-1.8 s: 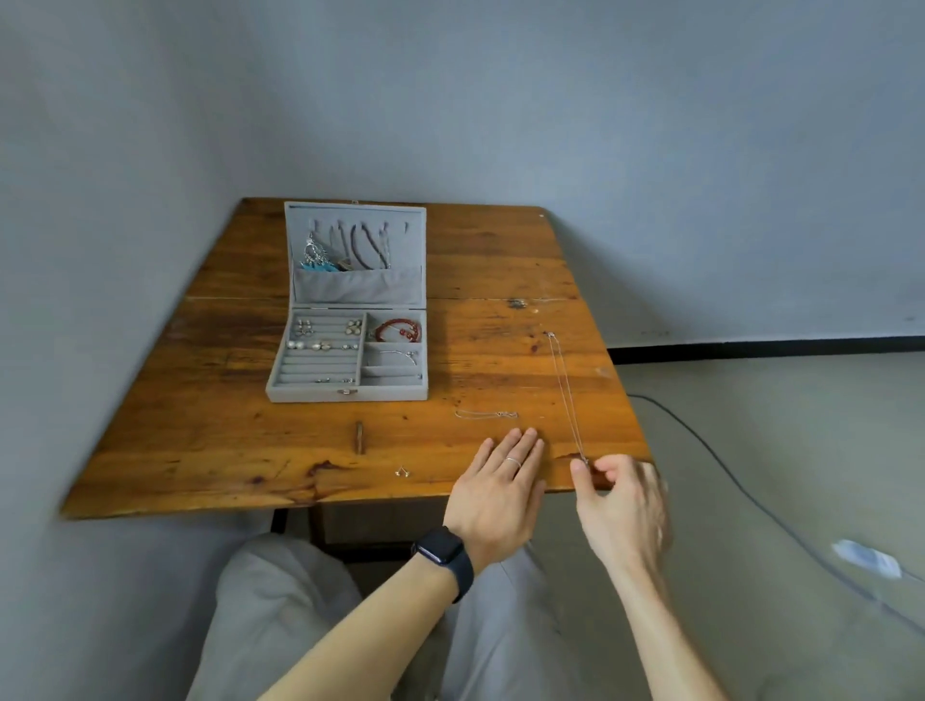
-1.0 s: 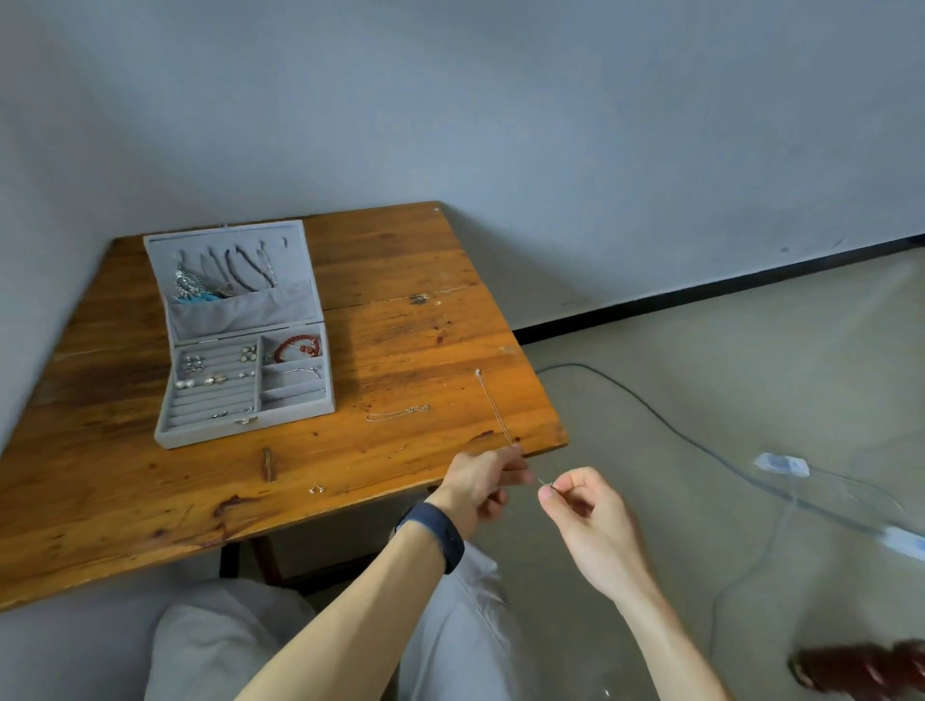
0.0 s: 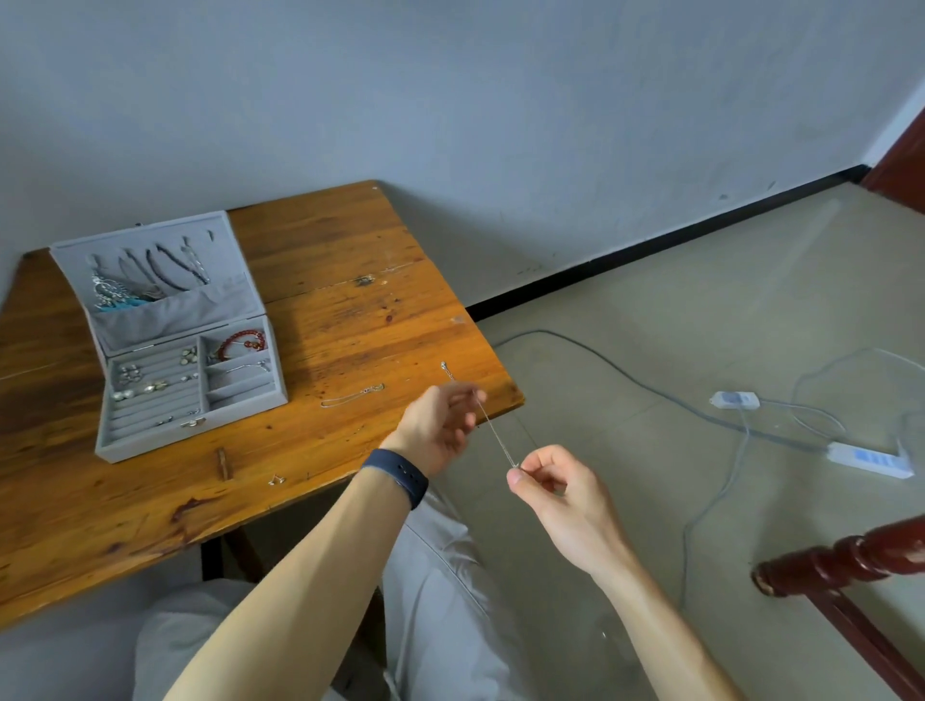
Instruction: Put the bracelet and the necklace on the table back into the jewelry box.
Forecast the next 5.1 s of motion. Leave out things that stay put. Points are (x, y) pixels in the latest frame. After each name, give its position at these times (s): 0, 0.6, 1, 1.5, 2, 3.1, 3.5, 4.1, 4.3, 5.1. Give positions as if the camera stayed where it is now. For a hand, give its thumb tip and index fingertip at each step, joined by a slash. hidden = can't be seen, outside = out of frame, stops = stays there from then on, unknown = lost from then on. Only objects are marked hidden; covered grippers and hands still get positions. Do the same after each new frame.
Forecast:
long silver necklace: (483, 411) (410, 361) (390, 301) (376, 278) stops
thin chain bracelet: (353, 396) (353, 396) (353, 396) (353, 396) (353, 396) (355, 396) (372, 393) (373, 419) (370, 430) (397, 334)
left hand: (480, 394)/(485, 399) (331, 319)/(336, 324) (301, 291)/(309, 303) (310, 281)/(307, 289) (309, 283)/(302, 280) (299, 441)/(285, 409) (357, 402)/(355, 377) (368, 404)/(364, 411) (358, 401)/(356, 409) (366, 326)/(361, 337)
right hand: (510, 475)/(524, 477) (485, 394)/(487, 396) (463, 299)/(461, 295) (433, 257)/(430, 253) (433, 259)/(436, 255) (381, 394)/(382, 397) (368, 374)/(366, 387) (370, 410)/(365, 410) (352, 412)/(355, 419) (427, 324)/(419, 323)

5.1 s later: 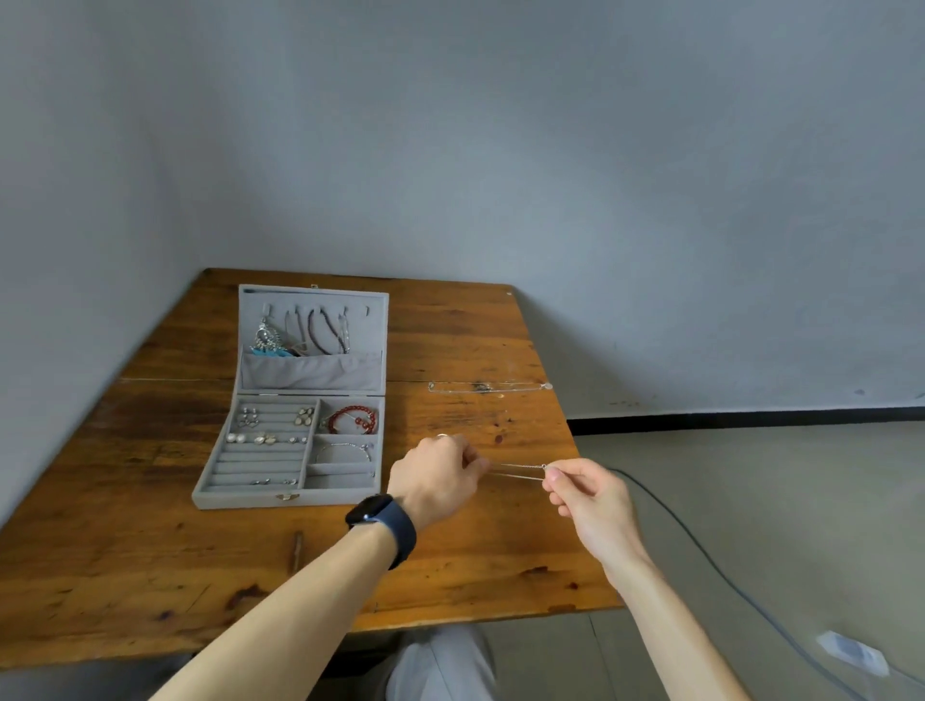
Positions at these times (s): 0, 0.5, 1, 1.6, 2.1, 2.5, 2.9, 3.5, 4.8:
thin chain bracelet: (516, 471) (533, 405) stops
small silver earring: hidden hidden hidden (359, 589) (359, 589) (357, 591) (382, 587) (467, 557) (552, 415)
small silver earring: hidden hidden hidden (348, 588) (348, 588) (348, 588) (348, 588) (415, 535) (545, 416)
left hand: (487, 452)/(476, 459) (506, 390)/(500, 396) (504, 385)/(499, 396) (401, 433)/(405, 416) (291, 573)/(300, 543) (290, 596)/(299, 551) (314, 599)/(317, 574) (410, 529)/(411, 523) (544, 409)/(539, 408)
right hand: (551, 472)/(543, 468) (557, 398)/(554, 399) (558, 394)/(557, 392) (487, 461)/(480, 443) (367, 606)/(364, 584) (355, 602)/(356, 585) (383, 595)/(380, 594) (474, 558)/(464, 557) (557, 417)/(557, 412)

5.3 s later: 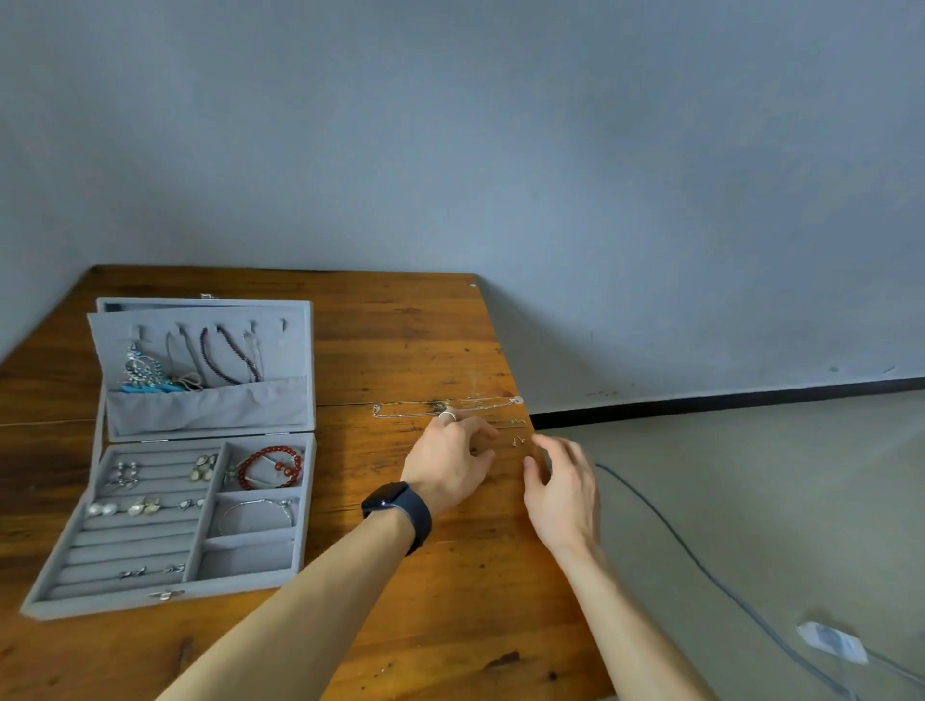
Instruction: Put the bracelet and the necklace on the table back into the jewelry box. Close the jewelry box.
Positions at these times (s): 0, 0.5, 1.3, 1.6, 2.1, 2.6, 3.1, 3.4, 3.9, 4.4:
gray jewelry box: (202, 445) (202, 445) (208, 442) (195, 456) (184, 514) (189, 515) (188, 514) (183, 515) (181, 520) (175, 523)
left hand: (490, 443)/(496, 428) (239, 444)/(256, 390) (104, 344)/(85, 281) (58, 383)/(80, 320) outside/(39, 548) (21, 595)/(79, 508) (60, 633)/(73, 554) (64, 629)/(72, 551) (90, 612)/(67, 545) (85, 592)/(65, 532)
right hand: (529, 459)/(535, 439) (348, 510)/(357, 479) (298, 498)/(316, 470) (298, 498)/(313, 469) (264, 510)/(307, 470) (271, 527)/(313, 483) (186, 574)/(307, 493) (137, 610)/(303, 493) (161, 613)/(297, 498) (206, 580)/(284, 486)

